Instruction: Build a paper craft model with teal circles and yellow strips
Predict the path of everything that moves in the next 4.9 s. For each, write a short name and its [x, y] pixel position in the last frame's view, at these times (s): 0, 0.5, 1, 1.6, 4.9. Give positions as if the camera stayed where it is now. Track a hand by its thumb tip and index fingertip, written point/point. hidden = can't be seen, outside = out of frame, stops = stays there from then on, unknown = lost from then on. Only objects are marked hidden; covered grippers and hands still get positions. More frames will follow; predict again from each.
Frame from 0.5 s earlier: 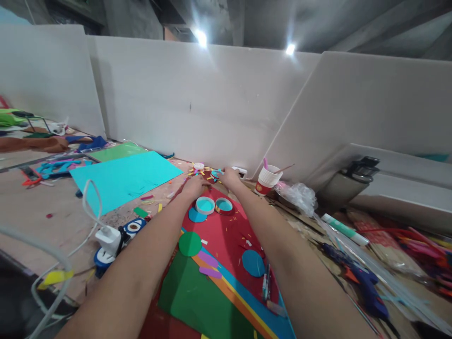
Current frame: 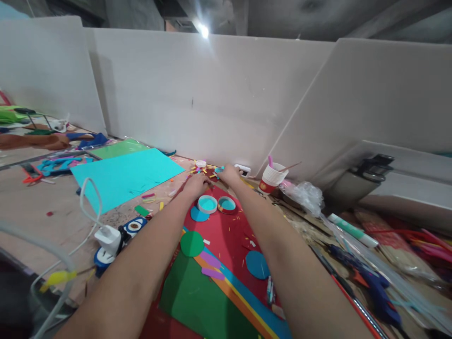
left hand: [206, 184]/[211, 185] [204, 184]/[211, 183] [206, 175]/[206, 175] [207, 175]/[207, 176] [208, 175]/[210, 171]
right hand: [218, 173]/[224, 170] [221, 179]/[228, 174] [221, 174]/[230, 169] [213, 176]/[220, 174] [257, 323]/[243, 304]

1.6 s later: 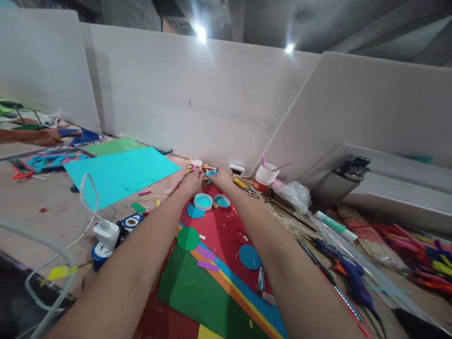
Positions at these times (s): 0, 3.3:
right hand: [209, 175]/[215, 174] [248, 306]/[235, 290]

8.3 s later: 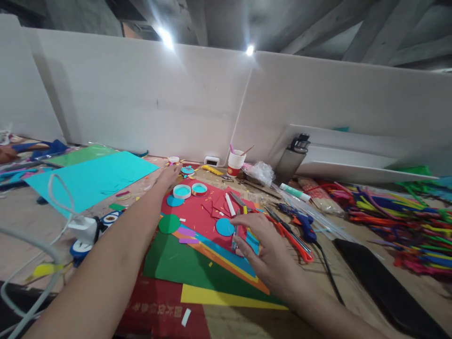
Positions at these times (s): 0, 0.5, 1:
thin yellow paper strip: [245, 212] [264, 243] [261, 244]
left hand: [182, 171]/[183, 167] [176, 160]/[179, 168] [181, 169]/[183, 165]
right hand: [238, 236]/[231, 225] [249, 234]/[240, 231] [248, 235]/[239, 234]

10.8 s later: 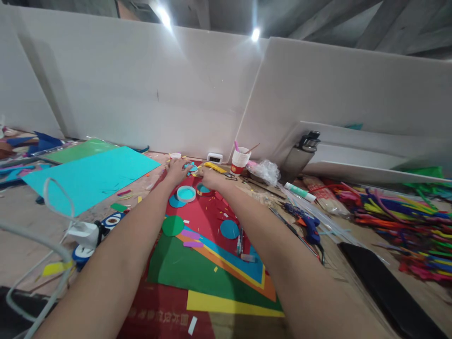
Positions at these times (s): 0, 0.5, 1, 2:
left hand: [191, 167]/[191, 163] [192, 171]/[190, 163] [189, 173]/[196, 175] [190, 167]/[187, 162]

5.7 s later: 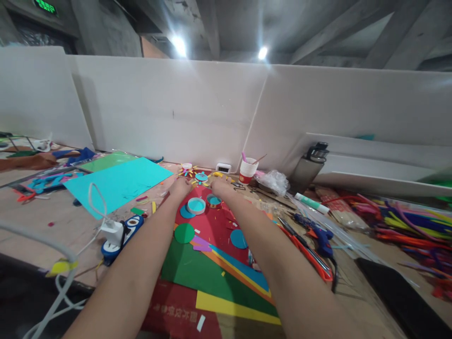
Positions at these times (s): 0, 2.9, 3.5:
left hand: [190, 185]/[189, 187] [196, 184]/[192, 186] [220, 176]/[217, 178]
right hand: [213, 192]/[211, 187] [224, 178]/[223, 176] [255, 199]/[249, 194]

